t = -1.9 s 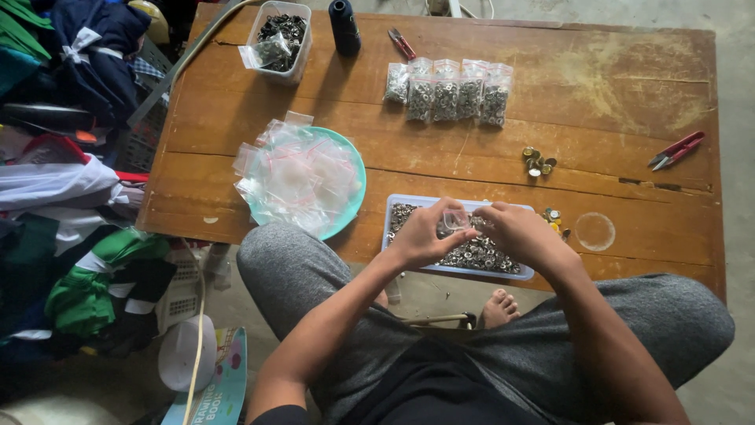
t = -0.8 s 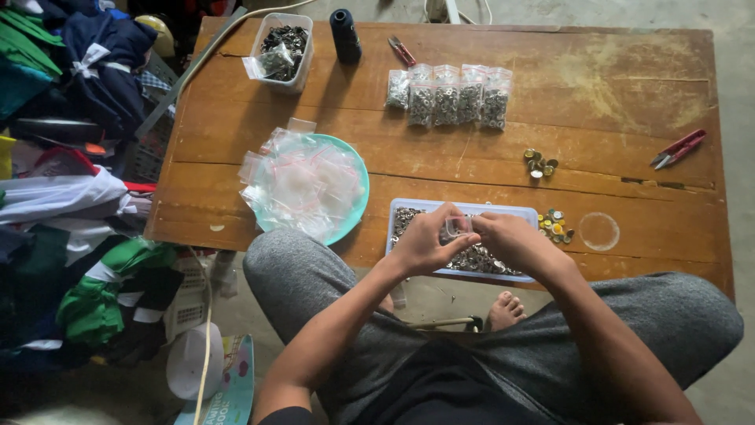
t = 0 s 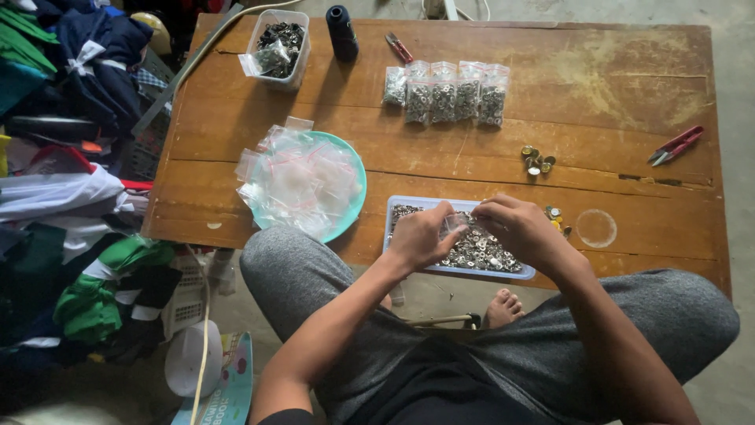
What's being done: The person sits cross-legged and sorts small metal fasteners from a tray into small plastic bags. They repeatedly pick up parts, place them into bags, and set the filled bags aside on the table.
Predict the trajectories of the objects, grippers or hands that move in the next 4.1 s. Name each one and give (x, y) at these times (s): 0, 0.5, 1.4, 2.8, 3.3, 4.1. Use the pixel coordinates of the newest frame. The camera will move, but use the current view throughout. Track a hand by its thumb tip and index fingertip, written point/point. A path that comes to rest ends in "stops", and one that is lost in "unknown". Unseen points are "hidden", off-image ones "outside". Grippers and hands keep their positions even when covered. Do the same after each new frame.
small zip bag of metal fasteners: (454, 224) (455, 231) (454, 228) (453, 222) (457, 225) (441, 215)
left hand: (463, 233)/(453, 222) (473, 238)/(459, 234) (481, 237)/(462, 235) (473, 233)/(461, 216) (472, 239)/(463, 220) (458, 223)/(459, 208)
right hand: (481, 225)/(475, 219) (474, 234)/(459, 222) (474, 225)/(456, 218) (483, 226)/(474, 223) (476, 225)/(460, 215) (495, 232)/(482, 233)

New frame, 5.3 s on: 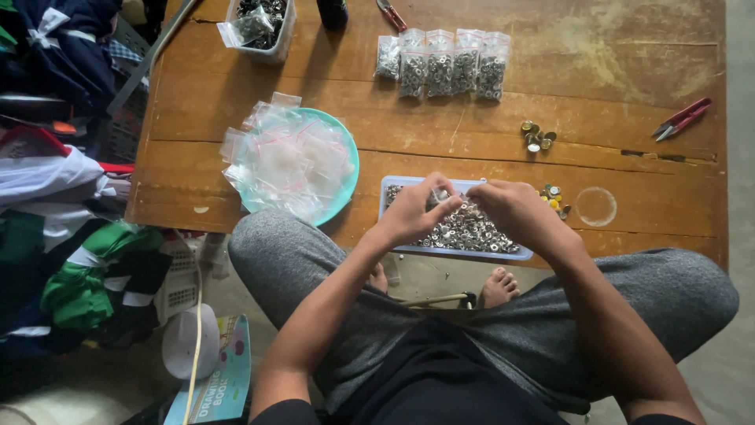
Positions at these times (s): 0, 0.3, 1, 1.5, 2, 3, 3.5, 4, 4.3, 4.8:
small zip bag of metal fasteners: (439, 198) (454, 210) (441, 203) (437, 185) (439, 194) (455, 216) (454, 216) (443, 202) (446, 201) (458, 199)
left hand: (459, 203)/(454, 197) (456, 219)/(458, 206) (450, 221)/(456, 194) (457, 193)/(458, 168) (461, 199)/(459, 186) (469, 225)/(460, 213) (467, 230)/(463, 210) (467, 208)/(460, 203) (470, 213)/(463, 163) (471, 211)/(468, 199)
right hand: (480, 200)/(470, 200) (468, 209)/(458, 198) (488, 202)/(472, 198) (452, 232)/(432, 221) (475, 216)/(463, 214) (472, 214)/(459, 206) (473, 213)/(457, 203) (475, 218)/(463, 211) (468, 203)/(459, 190) (472, 193)/(470, 186)

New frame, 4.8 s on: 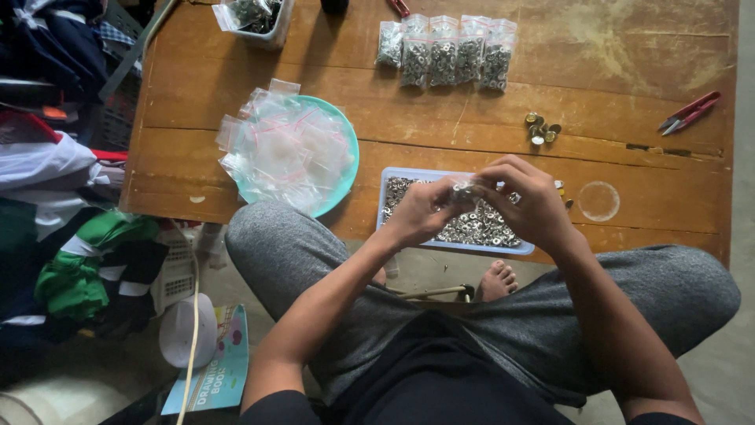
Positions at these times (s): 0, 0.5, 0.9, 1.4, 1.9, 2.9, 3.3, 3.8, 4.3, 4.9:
small zip bag of metal fasteners: (461, 194) (462, 190) (459, 190) (462, 200) (476, 172) (403, 64) (412, 58) stops
left hand: (475, 206)/(472, 193) (482, 203)/(478, 193) (475, 205)/(476, 182) (482, 214)/(480, 188) (488, 214)/(483, 201) (484, 199)/(470, 204) (475, 212)/(488, 207) outside/(668, 376) outside/(729, 402) (375, 193)/(387, 191)
right hand: (477, 188)/(475, 181) (477, 183)/(477, 182) (479, 184)/(474, 178) (470, 191)/(472, 187) (495, 160)/(487, 158) (396, 44)/(389, 42) (436, 65)/(430, 42) (523, 215)/(516, 204) (524, 221)/(517, 209) (513, 233)/(502, 223)

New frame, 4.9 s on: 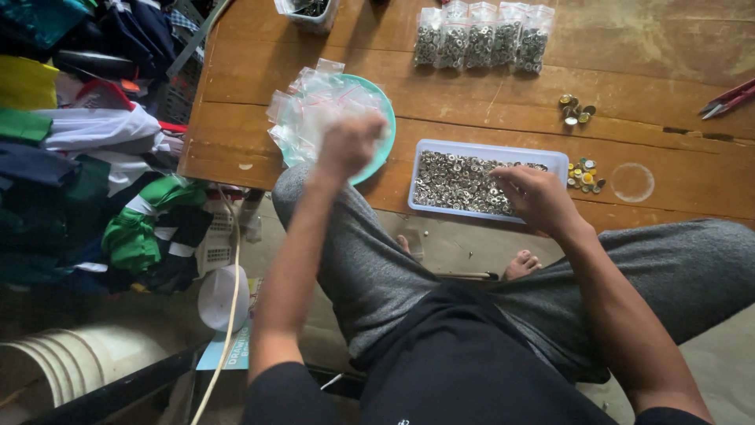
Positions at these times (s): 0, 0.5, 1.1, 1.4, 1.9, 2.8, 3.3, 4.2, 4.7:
small clear zip bag: hidden (303, 114) (385, 111) (455, 160) (462, 163) (464, 179) (460, 178) (461, 183) (457, 170)
left hand: (366, 136)/(377, 134) (342, 125)/(310, 104) (402, 126)/(383, 103) (460, 175)/(465, 138) (473, 180)/(480, 146) (478, 193)/(490, 156) (480, 192)/(490, 163) (478, 198)/(487, 171) (470, 189)/(475, 158)
right hand: (498, 182)/(486, 172) (494, 184)/(485, 176) (489, 179)/(477, 166) (487, 183)/(480, 149) (486, 182)/(479, 149) (478, 192)/(478, 196) (477, 194)/(469, 186) (478, 200)/(474, 193) (495, 190)/(493, 160)

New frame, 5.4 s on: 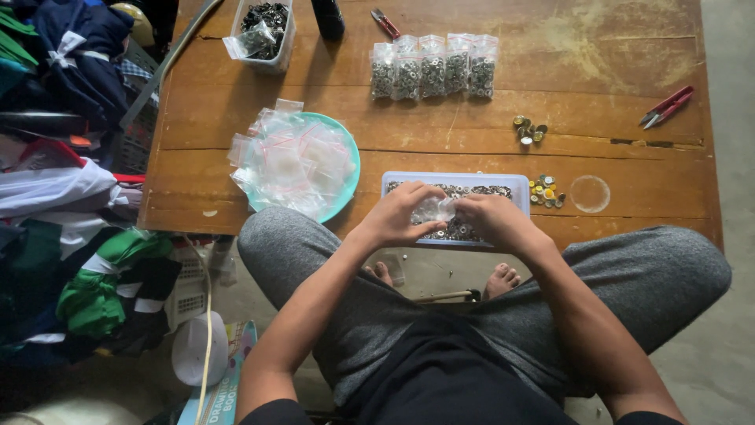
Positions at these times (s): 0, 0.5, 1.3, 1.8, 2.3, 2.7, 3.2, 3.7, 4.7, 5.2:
small clear zip bag: (433, 210) (430, 204) (424, 201) (424, 199) (425, 196) (415, 185) (410, 180) (417, 185) (428, 195) (430, 198)
left hand: (445, 228)/(449, 195) (439, 222)/(439, 190) (441, 209)/(429, 185) (440, 205)/(428, 182) (444, 211)/(434, 179) (429, 193)/(420, 167) (421, 184)/(414, 164) (431, 192)/(422, 167) (449, 204)/(436, 176) (450, 205)/(438, 179)
right hand: (463, 218)/(452, 212) (470, 207)/(472, 190) (439, 240)/(446, 201) (459, 214)/(455, 197) (476, 212)/(465, 202) (410, 246)/(403, 228) (414, 236)/(398, 219) (436, 237)/(438, 236) (439, 230)/(438, 228) (436, 232)/(442, 229)

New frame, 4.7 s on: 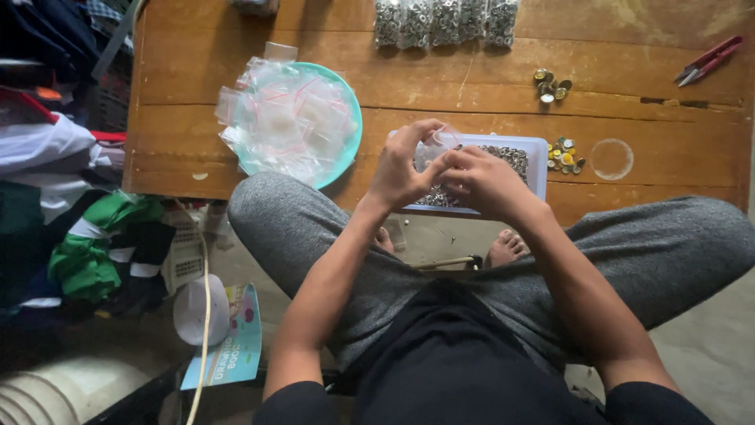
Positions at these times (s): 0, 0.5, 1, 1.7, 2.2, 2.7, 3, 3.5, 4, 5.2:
small clear zip bag: (435, 148) (436, 151) (446, 160) (448, 163) (448, 164) (449, 163) (448, 165) (447, 168) (447, 172) (440, 153)
left hand: (458, 157)/(445, 126) (459, 159)/(446, 129) (461, 173)/(453, 147) (460, 176)/(453, 151) (459, 176)/(456, 150) (458, 180)/(455, 147) (458, 182)/(453, 149) (457, 185)/(452, 153) (458, 187)/(452, 154) (456, 164)/(446, 138)
right hand: (444, 188)/(443, 185) (441, 189)/(447, 186) (543, 155)/(538, 148) (567, 159)/(565, 153) (500, 161)/(498, 156) (470, 186)/(461, 186) (479, 176)/(466, 171) (481, 165)/(473, 159) (485, 166)/(471, 152) (453, 191)/(449, 176)

